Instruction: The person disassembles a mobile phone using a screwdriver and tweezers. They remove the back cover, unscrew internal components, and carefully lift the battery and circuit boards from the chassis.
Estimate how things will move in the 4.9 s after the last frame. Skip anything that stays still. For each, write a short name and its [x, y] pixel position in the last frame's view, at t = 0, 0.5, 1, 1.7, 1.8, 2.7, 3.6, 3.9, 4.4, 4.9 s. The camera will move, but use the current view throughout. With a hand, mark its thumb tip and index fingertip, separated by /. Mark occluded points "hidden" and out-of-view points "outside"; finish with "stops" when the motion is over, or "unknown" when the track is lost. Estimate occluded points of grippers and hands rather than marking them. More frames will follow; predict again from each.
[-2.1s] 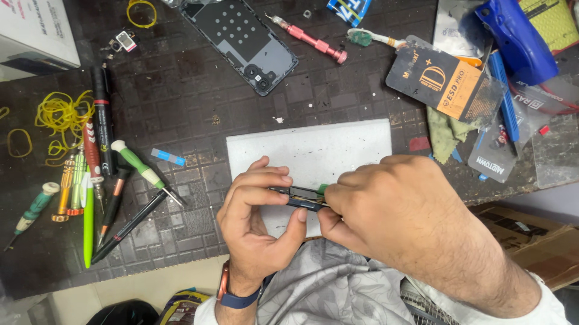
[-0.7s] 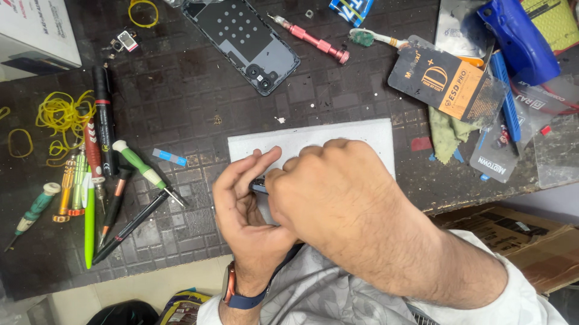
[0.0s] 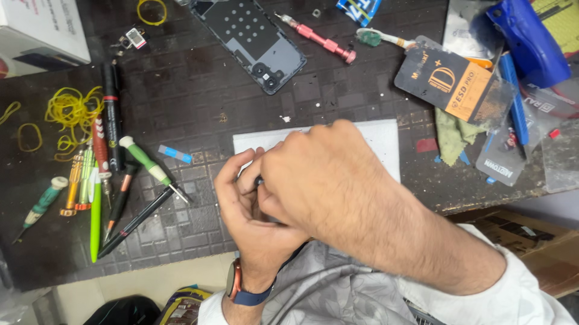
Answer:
phone chassis with yellow-edged battery: [260, 182] [264, 183] [268, 184] [282, 197] [296, 205] [319, 217] [352, 235] [353, 240] [327, 206] [337, 196]
dark phone midframe: [260, 181] [264, 181] [268, 182] [283, 203] [297, 211] [321, 223] [354, 234] [355, 239] [328, 205] [339, 193]
left hand: [329, 212]/[247, 153] [335, 222]/[246, 157] [324, 198]/[245, 153] [331, 205]/[256, 157] [327, 193]/[270, 153] [345, 206]/[293, 154] [350, 226]/[334, 183] [347, 225]/[333, 197] [322, 208]/[335, 196] [325, 208]/[300, 191]
right hand: [275, 192]/[307, 188] [258, 177]/[280, 175] [272, 206]/[280, 156] [289, 224]/[316, 199] [300, 230]/[331, 208] [363, 261]/[362, 225] [400, 277]/[412, 260] [393, 271]/[417, 270] [390, 222]/[403, 214] [398, 199]/[402, 187]

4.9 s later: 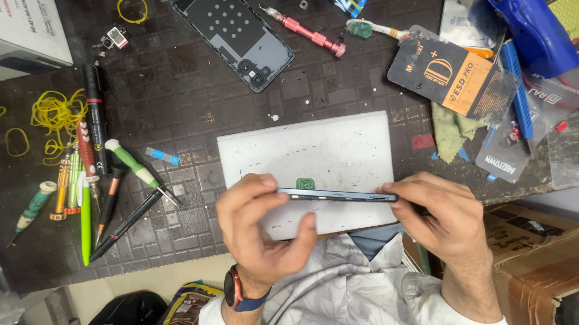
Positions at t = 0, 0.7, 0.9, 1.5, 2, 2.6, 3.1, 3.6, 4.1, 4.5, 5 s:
phone chassis with yellow-edged battery: [324, 197] [317, 208] [317, 210] [321, 214] [318, 211] [318, 212] [319, 215] stops
dark phone midframe: [326, 193] [319, 203] [319, 205] [322, 206] [325, 191] [322, 173] [325, 170] [330, 164] [316, 117] [259, 42] [259, 67]
left hand: [310, 211]/[282, 194] [279, 199]/[274, 190] [279, 200]/[276, 191] [277, 202]/[276, 192] [278, 205]/[264, 183] [278, 209]/[253, 180] [281, 212]/[268, 195] [279, 216]/[267, 199] [279, 216]/[268, 197] stops
right hand: [390, 197]/[393, 185] [384, 216]/[386, 201] [390, 222]/[389, 204] [392, 217]/[397, 205] [397, 198]/[396, 180] [397, 161]/[389, 146] [389, 157]/[389, 139] [394, 149]/[391, 133] [398, 111]/[400, 86] [329, 39]/[331, 15] [333, 48]/[339, 42]

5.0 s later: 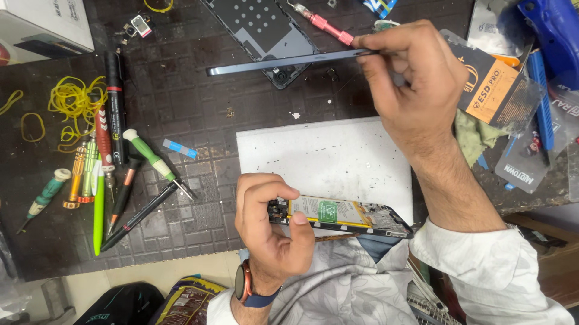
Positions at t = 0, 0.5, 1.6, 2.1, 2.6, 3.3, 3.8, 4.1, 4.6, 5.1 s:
phone chassis with yellow-edged battery: [338, 215] [338, 214] [340, 212] [340, 213] [338, 214] [341, 214] [342, 212] [343, 207] [350, 199] [348, 206]
dark phone midframe: [291, 61] [301, 71] [306, 50] [479, 9] [372, 100] [353, 166] [407, 150] [519, 84] [501, 78] [497, 78]
left hand: [299, 209]/[289, 191] [300, 209]/[290, 190] [299, 206]/[288, 187] [294, 209]/[274, 182] [295, 210]/[277, 182] [295, 210]/[263, 181] [295, 208]/[275, 182] [300, 199]/[281, 185] [324, 207]/[308, 186] [310, 207]/[311, 193]
right hand: [368, 47]/[377, 41] [383, 43]/[388, 45] [390, 44]/[406, 40] [530, 4]/outside [460, 118]/[476, 112] [407, 180]/[425, 193] [465, 166]/[492, 180] [522, 158]/[536, 157] [516, 147]/[534, 144] [507, 142]/[532, 141]

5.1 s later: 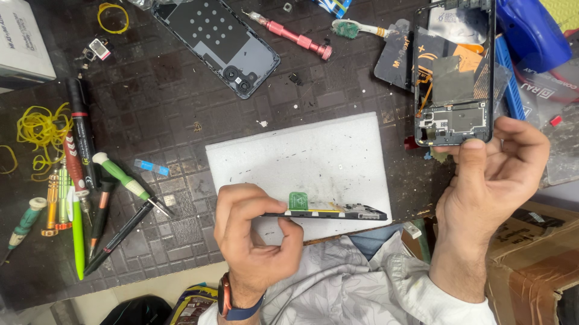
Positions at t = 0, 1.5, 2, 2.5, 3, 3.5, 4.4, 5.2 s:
phone chassis with yellow-edged battery: [317, 213] [297, 195] [293, 196] [292, 197] [294, 195] [306, 197] stops
dark phone midframe: [454, 70] [403, 78] [258, 59] [240, 55] stops
left hand: [281, 217]/[277, 204] [266, 232]/[270, 238] [255, 229]/[263, 228] [246, 224]/[251, 218] [242, 225]/[235, 207] [245, 220]/[231, 202] [251, 202]/[241, 193] [254, 200]/[242, 191]
right hand: [474, 133]/[499, 130] [452, 130]/[478, 121] [314, 77]/[327, 48] [303, 94]/[309, 61] [334, 237]/[339, 160] [348, 233]/[348, 166] [367, 191]/[368, 170] [357, 192]/[356, 179]

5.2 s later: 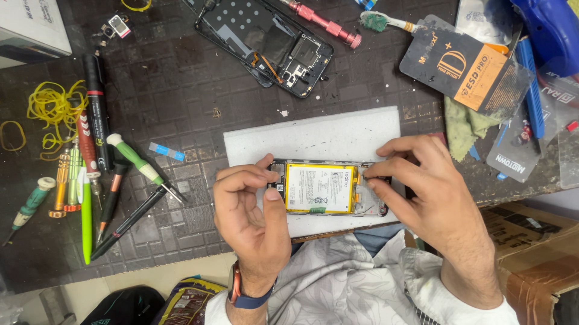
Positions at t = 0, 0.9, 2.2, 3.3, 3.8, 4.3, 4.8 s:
blue-handled tweezers: [532, 90] [532, 90] [541, 92] outside [512, 224] [497, 243] [486, 233]
left hand: [271, 188]/[261, 178] [293, 189]/[284, 174] [295, 181]/[284, 167] [203, 212]/[209, 203] [188, 249]/[199, 244] [221, 232]/[227, 224] [231, 228]/[237, 222]
right hand: [374, 186]/[374, 173] [343, 121]/[351, 110] [527, 145]/[548, 135] outside/[572, 209] [441, 214]/[461, 211] [424, 208]/[454, 205] [418, 200]/[445, 198]

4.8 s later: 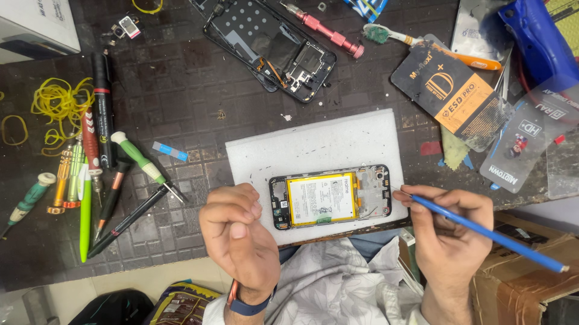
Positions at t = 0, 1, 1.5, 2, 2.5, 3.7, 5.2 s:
blue-handled tweezers: [481, 230] [482, 211] [433, 257] [476, 246] [474, 246] [411, 253] [392, 285]
left hand: [239, 222]/[245, 216] [242, 221]/[248, 215] [243, 221]/[248, 213] [246, 220]/[251, 212] [247, 220]/[251, 212] [254, 218]/[257, 211] [340, 221]/[334, 218]
right hand: [416, 201]/[442, 199] [410, 196]/[439, 186] [393, 200]/[417, 215] [411, 208]/[445, 212] [407, 211]/[442, 214] [394, 215]/[404, 230] [361, 250]/[376, 256]

